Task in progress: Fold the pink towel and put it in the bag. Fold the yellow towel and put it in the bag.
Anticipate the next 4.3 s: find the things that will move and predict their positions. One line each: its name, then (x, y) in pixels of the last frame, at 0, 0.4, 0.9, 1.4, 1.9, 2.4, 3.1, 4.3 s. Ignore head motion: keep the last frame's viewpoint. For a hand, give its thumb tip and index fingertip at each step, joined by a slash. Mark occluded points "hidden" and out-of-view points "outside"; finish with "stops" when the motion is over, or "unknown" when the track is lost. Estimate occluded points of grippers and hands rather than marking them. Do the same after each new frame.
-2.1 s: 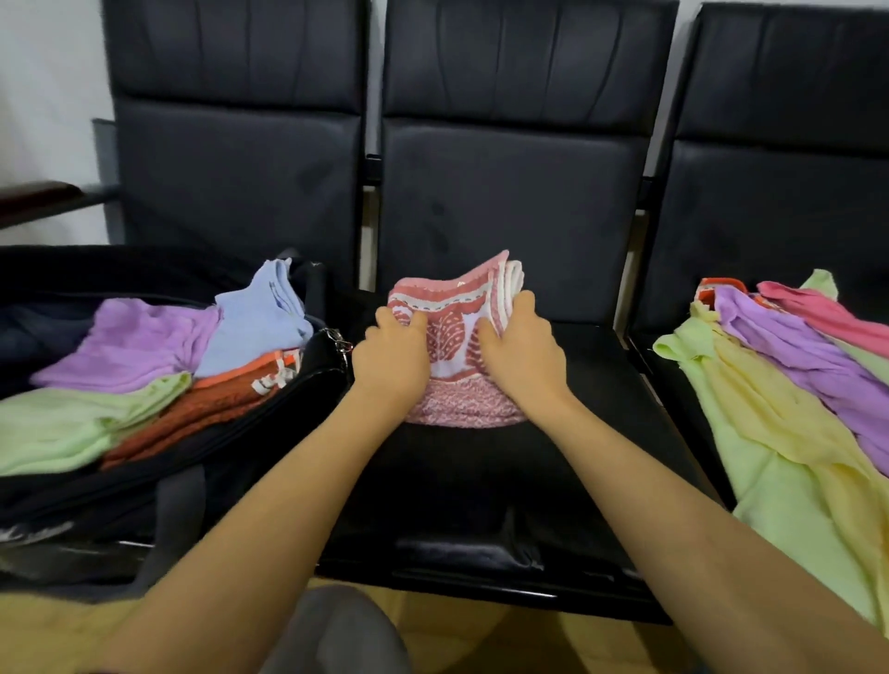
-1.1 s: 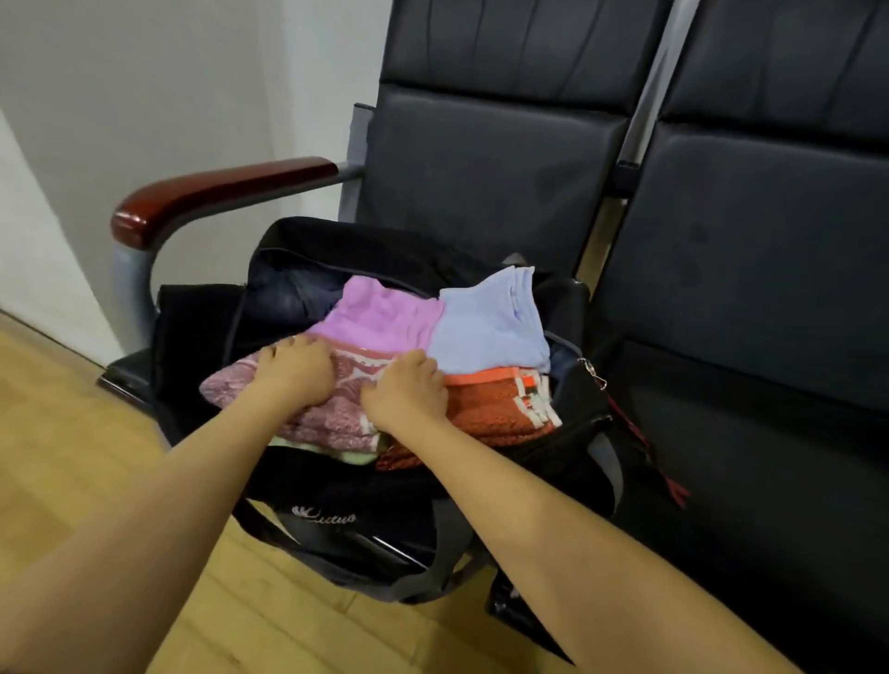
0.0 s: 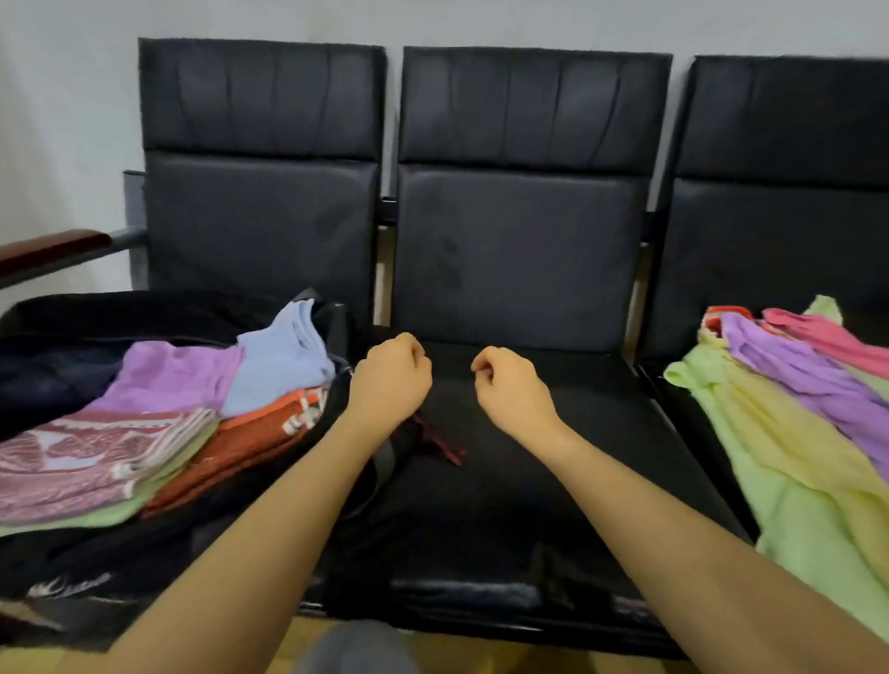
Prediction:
yellow towel: (806, 442) (806, 442) outside outside outside outside (610, 494) (573, 461)
left hand: (415, 353)/(420, 352) (675, 389)/(682, 392) (785, 456)/(792, 431) (823, 398)/(844, 367) (837, 327)/(873, 325) (805, 265)/(827, 259) (526, 410)/(521, 394) (516, 477)/(517, 468)
right hand: (482, 367)/(471, 364) (732, 414)/(717, 411) (849, 476)/(846, 464) outside/(867, 390) outside/(877, 396) (855, 308)/(858, 293) (564, 420)/(563, 415) (525, 473)/(546, 471)

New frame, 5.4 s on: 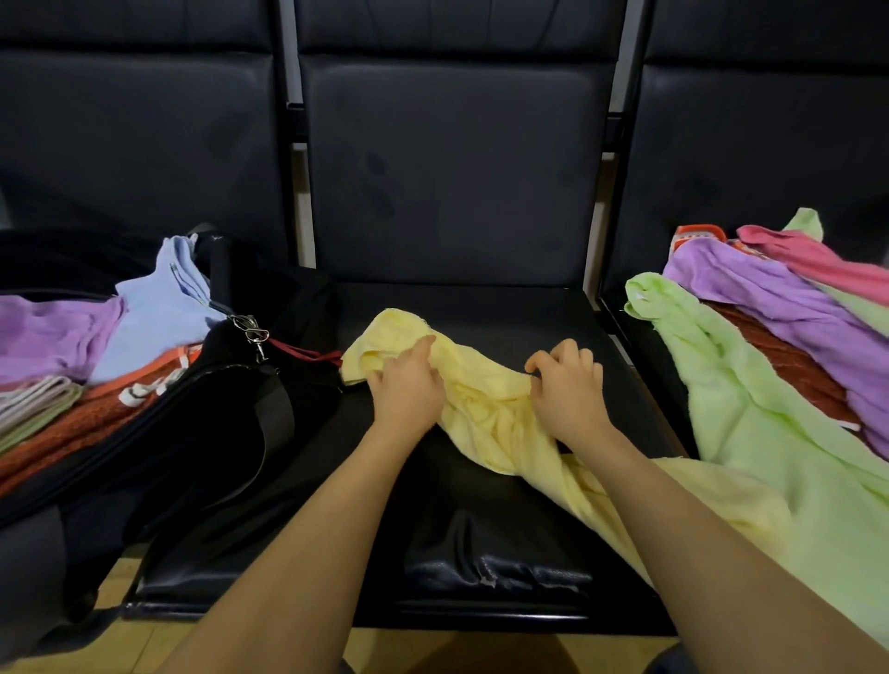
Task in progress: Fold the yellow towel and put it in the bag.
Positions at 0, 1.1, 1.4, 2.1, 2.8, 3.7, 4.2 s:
yellow towel: (514, 424) (521, 424) (512, 427) (501, 425) (488, 359) (556, 276) (515, 249)
left hand: (432, 362)/(430, 333) (435, 374)/(434, 375) (430, 348)/(433, 317) (430, 338)/(438, 337) (352, 168)/(387, 151) outside outside
right hand: (540, 369)/(529, 361) (525, 363)/(531, 378) (517, 355)/(524, 348) (537, 323)/(537, 322) (621, 192)/(595, 223) outside (870, 12)/outside

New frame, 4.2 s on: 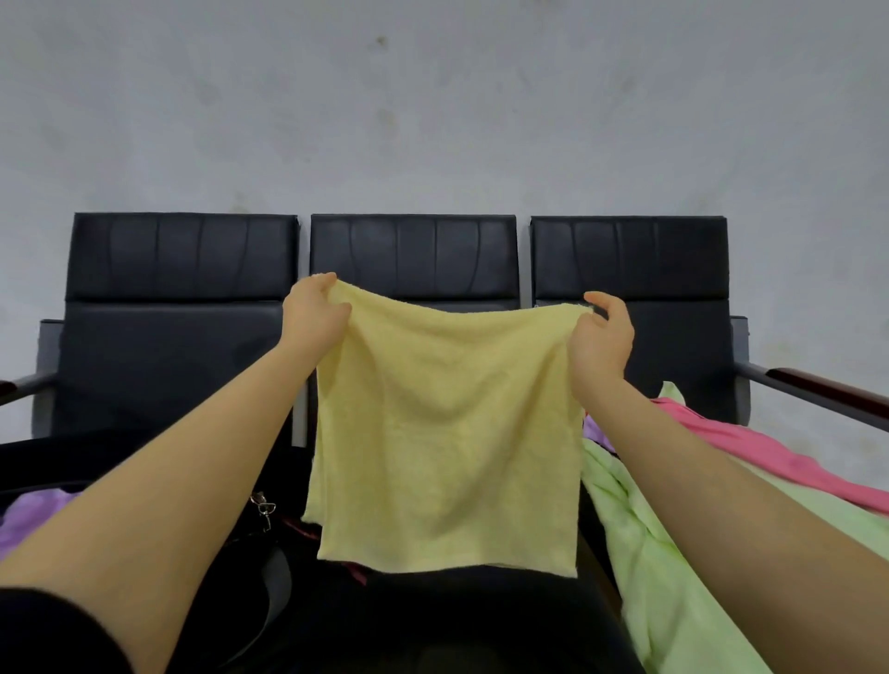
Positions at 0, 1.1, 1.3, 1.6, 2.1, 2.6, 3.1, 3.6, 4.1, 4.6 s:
yellow towel: (449, 438) (467, 429) (453, 446) (451, 450) (456, 425) (444, 453) (439, 440) (445, 454) (448, 458) (446, 388)
left hand: (337, 306)/(330, 269) (330, 303)/(339, 287) (325, 311)/(350, 308) (314, 323)/(336, 310) (305, 308)/(318, 278) (289, 331)/(312, 329) (279, 319)/(301, 319) (282, 332)/(298, 331) (338, 363)/(333, 329) (352, 357)/(344, 325)
right hand: (591, 327)/(584, 298) (612, 312)/(607, 277) (627, 314)/(612, 295) (608, 340)/(598, 311) (608, 306)/(599, 274) (600, 328)/(580, 322) (601, 317)/(586, 313) (589, 324)/(583, 307) (578, 361)/(570, 344) (556, 346)/(546, 332)

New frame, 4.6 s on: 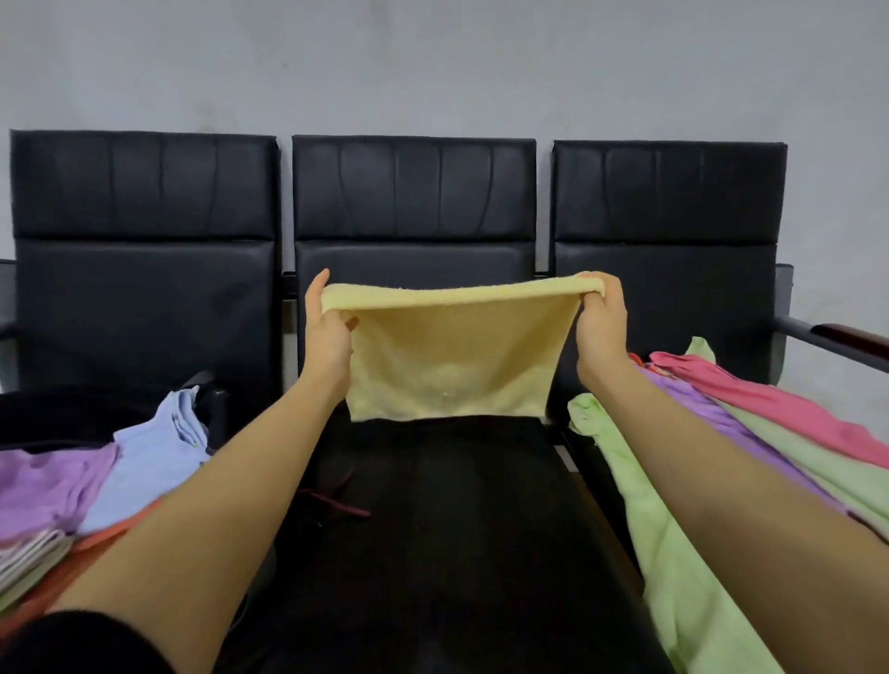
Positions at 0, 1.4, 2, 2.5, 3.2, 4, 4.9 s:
yellow towel: (451, 347) (454, 531) (444, 535) (470, 534) (449, 539) (463, 532) (466, 536)
left hand: (338, 308)/(328, 269) (338, 481)/(346, 442) (378, 505)/(374, 494) (371, 549)/(360, 539) (354, 504)/(359, 473) (509, 523)/(498, 478) (426, 527)/(421, 499)
right hand: (588, 298)/(577, 280) (545, 422)/(549, 431) (472, 492)/(463, 466) (499, 512)/(501, 484) (430, 536)/(436, 496) (530, 487)/(519, 497) (487, 512)/(506, 496)

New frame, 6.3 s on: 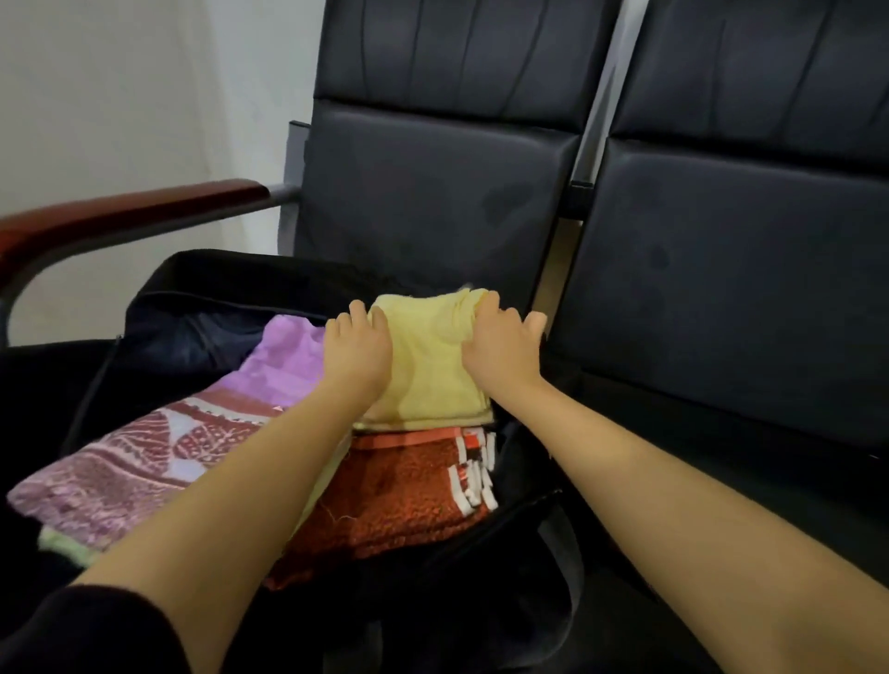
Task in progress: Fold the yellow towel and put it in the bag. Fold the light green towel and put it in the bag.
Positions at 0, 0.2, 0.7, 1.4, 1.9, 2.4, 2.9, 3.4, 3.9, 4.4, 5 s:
yellow towel: (424, 361) (432, 366) (424, 368) (420, 366) (398, 353) stops
left hand: (371, 357)/(367, 330) (415, 355)/(415, 331) (449, 364)/(434, 323) (461, 322)/(456, 302) (827, 481)/(820, 467) outside outside outside (865, 552)/(880, 539) (715, 576)/(714, 539) (731, 565)/(675, 540)
right hand: (484, 335)/(485, 302) (464, 328)/(480, 301) (483, 324)/(459, 283) (534, 314)/(537, 306) outside outside outside outside outside (857, 635)/(839, 671) (851, 583)/(861, 581)

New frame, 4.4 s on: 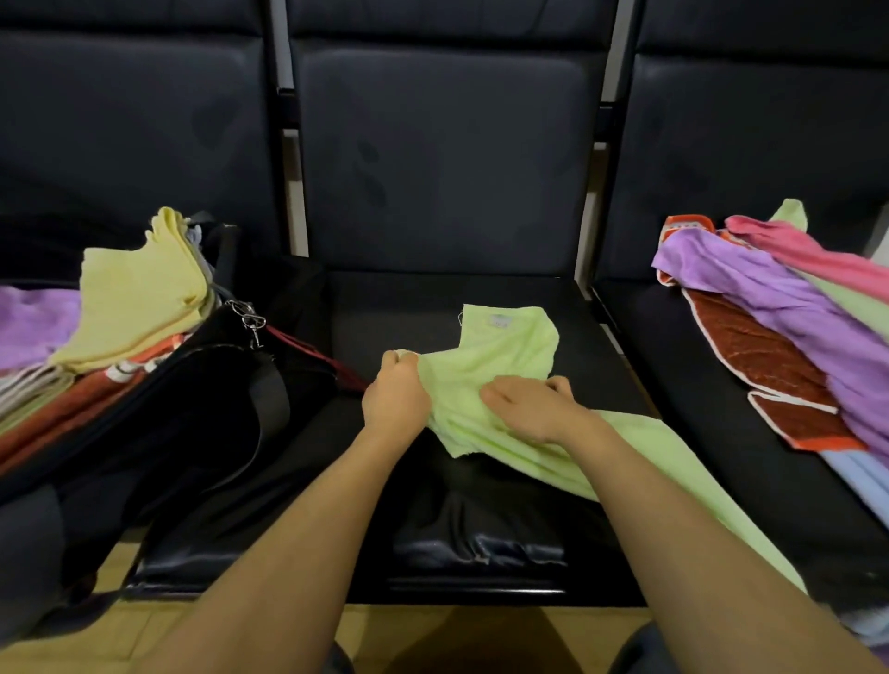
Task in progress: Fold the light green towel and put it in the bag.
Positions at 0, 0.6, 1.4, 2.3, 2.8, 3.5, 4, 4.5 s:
light green towel: (535, 417) (503, 381) (498, 396) (500, 396) (495, 400) (541, 376) (506, 244) (543, 211)
left hand: (408, 383)/(416, 360) (432, 376)/(400, 374) (398, 315)/(419, 293) (413, 308)/(436, 263) (446, 328)/(438, 333) (407, 206)/(413, 243) (366, 9)/(373, 18) (270, 32)/outside
right hand: (488, 385)/(495, 415) (505, 359)/(517, 356) (523, 295)/(530, 318) (508, 290)/(518, 289) (506, 299)/(498, 303) (596, 203)/(587, 205) (734, 31)/(709, 18) outside

